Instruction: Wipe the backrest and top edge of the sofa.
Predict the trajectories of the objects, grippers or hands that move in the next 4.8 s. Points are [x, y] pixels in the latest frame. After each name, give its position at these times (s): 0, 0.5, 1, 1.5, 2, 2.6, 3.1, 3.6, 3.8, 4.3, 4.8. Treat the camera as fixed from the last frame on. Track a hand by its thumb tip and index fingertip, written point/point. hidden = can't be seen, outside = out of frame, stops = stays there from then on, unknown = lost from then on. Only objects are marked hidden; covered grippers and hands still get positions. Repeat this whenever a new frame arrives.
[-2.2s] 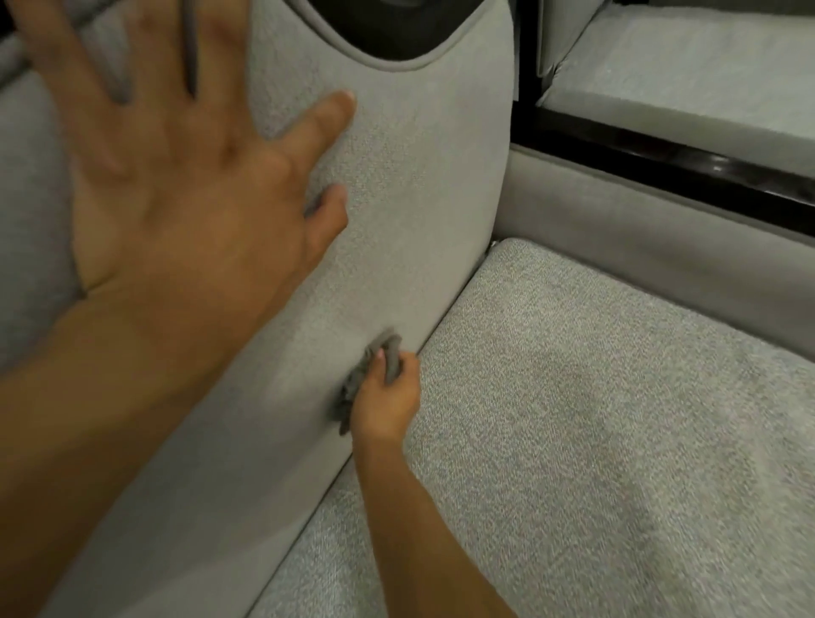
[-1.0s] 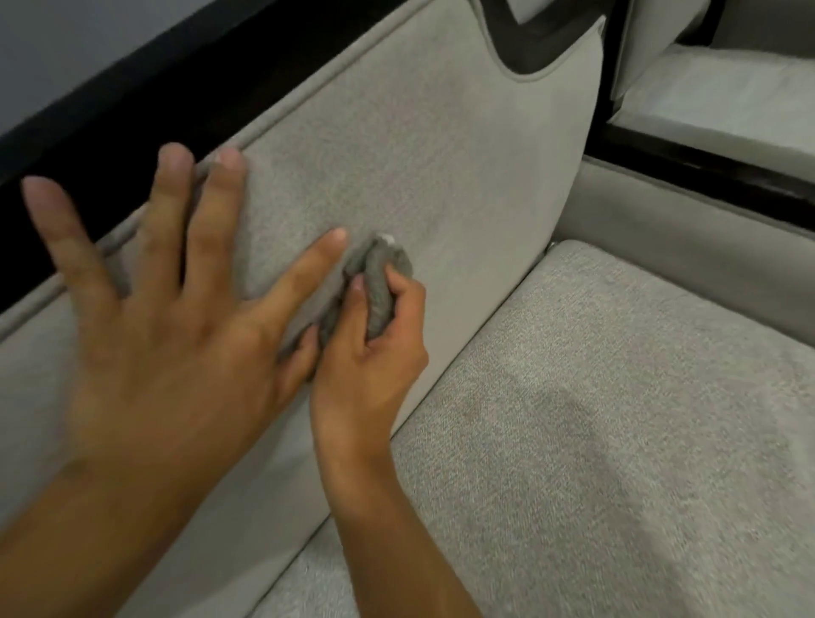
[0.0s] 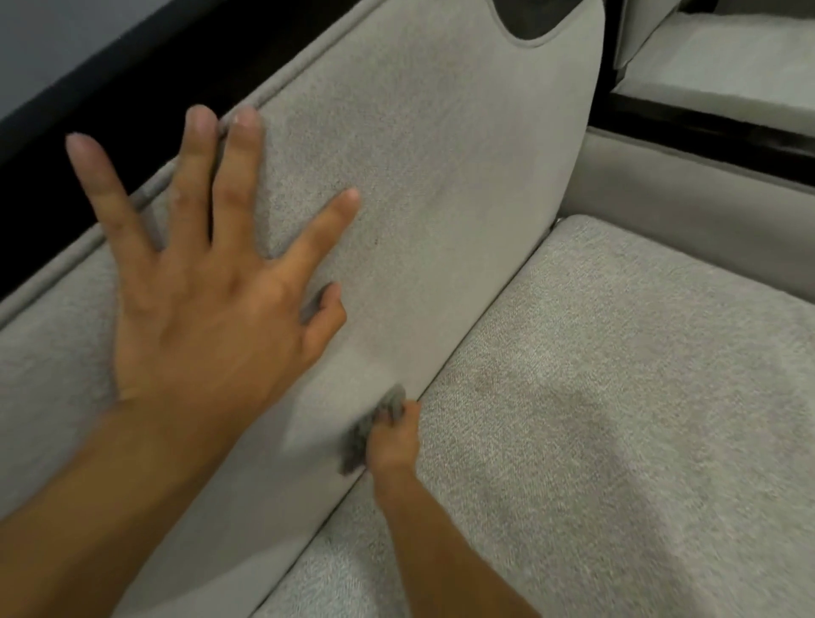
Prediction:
gray rag: [371, 427] [377, 417] [338, 388] [227, 330] [279, 413] [307, 475] [285, 493] [317, 505] [323, 500] [233, 523] [165, 559]
left hand: [336, 272]/[337, 170] [332, 276]/[340, 180] [300, 298]/[318, 196] [172, 408]/[131, 304] [169, 397]/[147, 305] [183, 404]/[185, 330] [189, 417]/[196, 343] [193, 420]/[202, 346] [199, 414]/[202, 341] [141, 460]/[156, 386] outside
right hand: [382, 408]/[384, 399] [394, 404]/[393, 400] [351, 356]/[350, 353] [227, 336]/[235, 305] [272, 420]/[277, 402] [329, 459]/[330, 455] [296, 483]/[291, 478] [326, 487]/[318, 489] [323, 479]/[317, 480] [246, 497]/[251, 484] [169, 544]/[175, 522]

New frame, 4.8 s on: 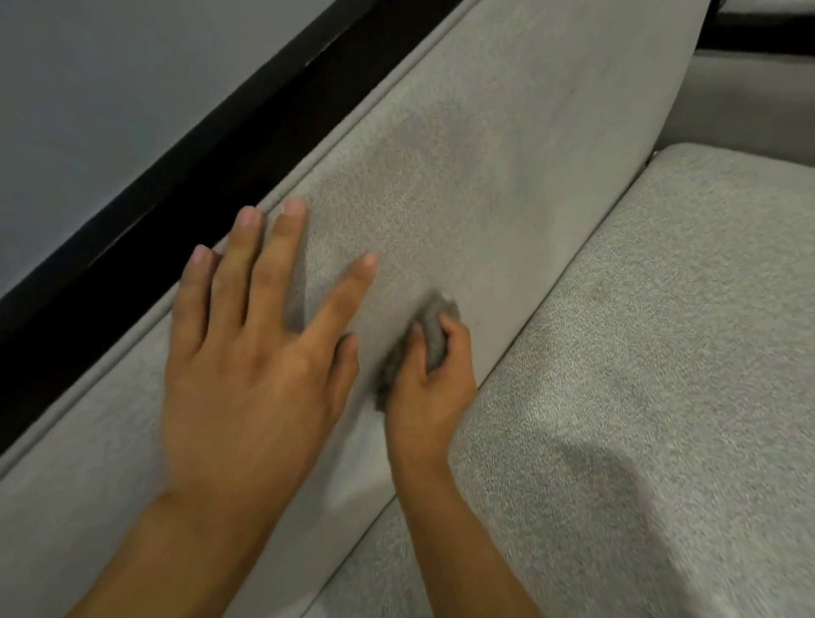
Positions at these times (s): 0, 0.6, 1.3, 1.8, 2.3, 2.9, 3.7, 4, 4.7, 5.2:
gray rag: [416, 342] [389, 359] [414, 442] [307, 474] [260, 529] [221, 489] [303, 559] [312, 541] [312, 550] outside
left hand: [342, 330]/[346, 251] [349, 327]/[353, 255] [282, 427]/[303, 368] [206, 536]/[179, 449] [154, 573]/[123, 509] [154, 572]/[112, 516] [132, 609]/[88, 561] outside/[81, 594] [135, 609]/[101, 578] outside
right hand: [420, 329]/[422, 314] [383, 363]/[386, 344] [429, 427]/[421, 425] [312, 462]/[316, 451] [266, 507]/[268, 495] [227, 496]/[231, 476] [323, 542]/[325, 523] [325, 534]/[327, 517] [327, 528]/[326, 521] [147, 608]/[156, 582]

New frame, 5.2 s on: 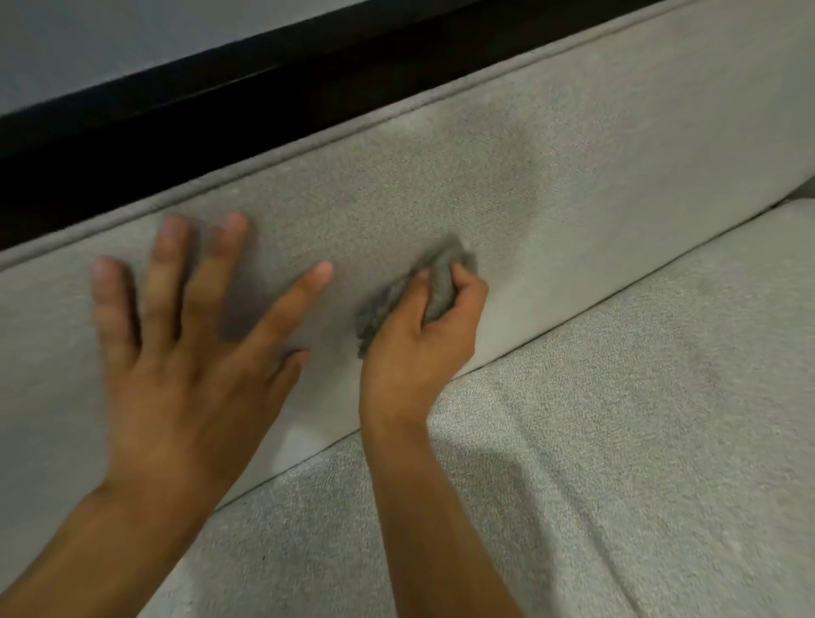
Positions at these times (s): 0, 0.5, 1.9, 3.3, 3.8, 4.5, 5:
gray rag: [415, 293] [362, 269] [352, 274] [327, 392] [327, 400] [326, 438] [241, 412]
left hand: [297, 336]/[296, 254] [322, 318]/[289, 234] [272, 336]/[223, 245] [263, 347]/[278, 283] [224, 389]/[250, 332] [207, 405]/[226, 359] [72, 443]/[64, 381]
right hand: [427, 281]/[436, 267] [363, 273]/[378, 249] [354, 274]/[359, 255] [340, 386]/[347, 377] [338, 394]/[340, 389] [350, 427]/[338, 425] [248, 399]/[250, 386]

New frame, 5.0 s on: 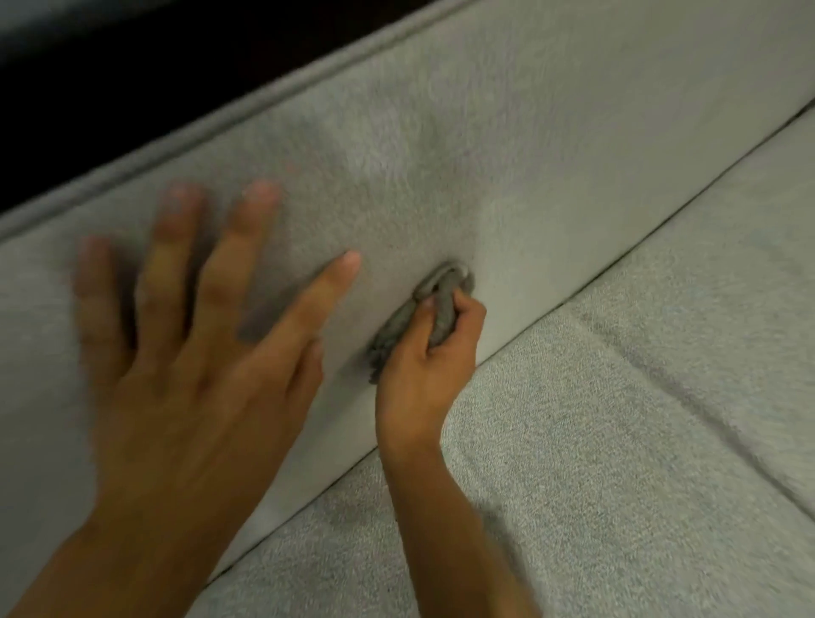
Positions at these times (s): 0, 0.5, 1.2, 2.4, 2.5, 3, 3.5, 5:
gray rag: [424, 312] [360, 234] [365, 385] [328, 384] [309, 402] [234, 434] [200, 403] outside
left hand: [306, 331]/[320, 242] [266, 339]/[255, 230] [291, 341]/[264, 230] [293, 347]/[284, 265] [223, 365]/[225, 283] [107, 406]/[76, 316] [115, 405]/[93, 320] outside
right hand: [429, 298]/[430, 283] [345, 230]/[357, 192] [383, 365]/[384, 355] [307, 389]/[314, 381] [299, 403]/[303, 391] [258, 410]/[255, 401] [212, 370]/[209, 347] outside

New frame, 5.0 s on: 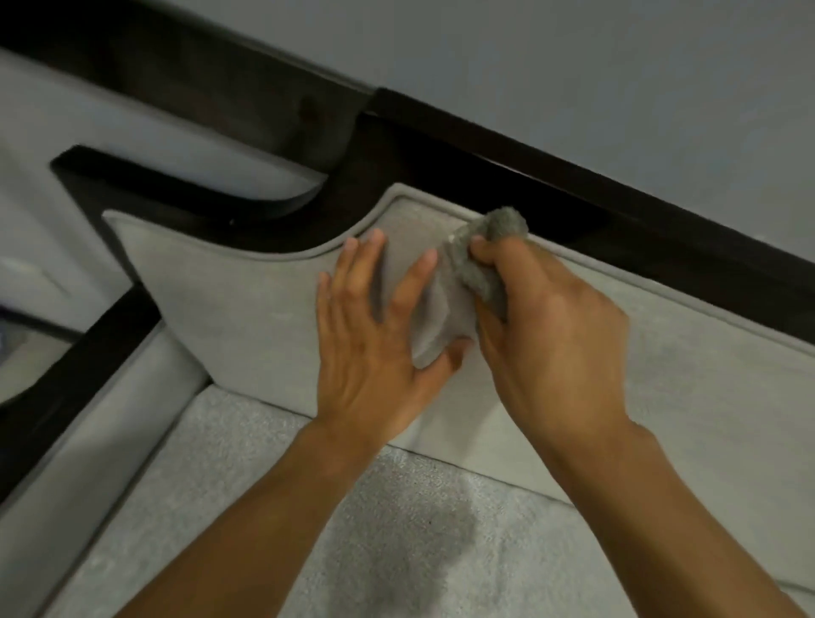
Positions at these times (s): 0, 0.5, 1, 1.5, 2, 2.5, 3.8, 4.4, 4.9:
gray rag: [481, 255] [397, 273] [332, 313] [300, 313] [242, 326] [329, 370] [571, 423] [703, 361] [757, 396]
left hand: [464, 336]/[417, 251] [450, 348]/[344, 282] [376, 337]/[241, 325] [305, 337]/[193, 327] [311, 343]/[203, 338] [340, 381]/[255, 370] [440, 414]/[395, 390] [658, 347]/[521, 329] [662, 353]/[528, 324]
right hand: [476, 282]/[477, 258] [451, 320]/[421, 309] [390, 319]/[356, 314] [302, 317]/[309, 307] [252, 329]/[245, 308] [344, 374]/[344, 368] [613, 438]/[563, 414] [728, 366]/[725, 323] [755, 401]/[746, 347]

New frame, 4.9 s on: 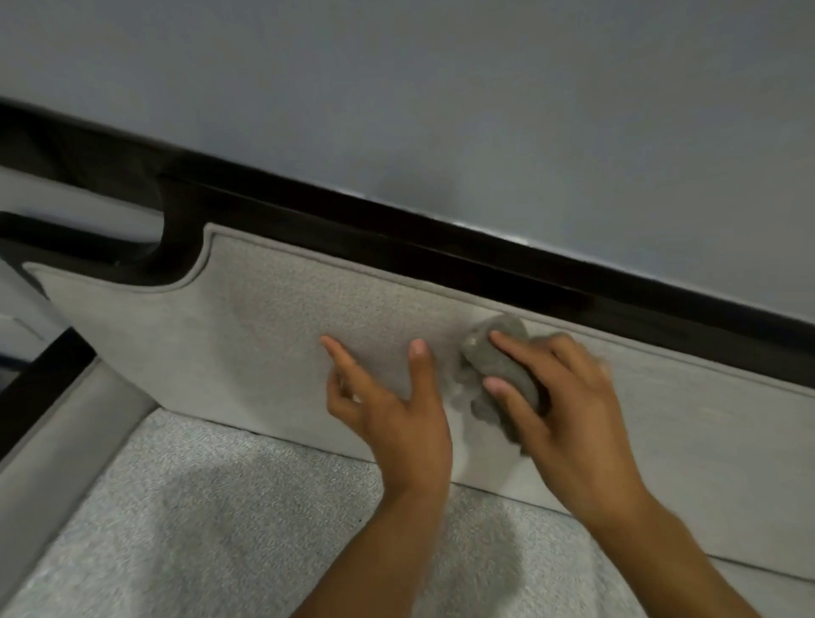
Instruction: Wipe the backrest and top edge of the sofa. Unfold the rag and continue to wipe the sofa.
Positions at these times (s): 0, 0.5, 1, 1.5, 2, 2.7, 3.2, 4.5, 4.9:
gray rag: [497, 370] outside hidden hidden hidden hidden hidden hidden hidden
left hand: [427, 341]/[334, 327] [714, 246]/[744, 284] unknown
right hand: [491, 374]/[492, 330] outside unknown

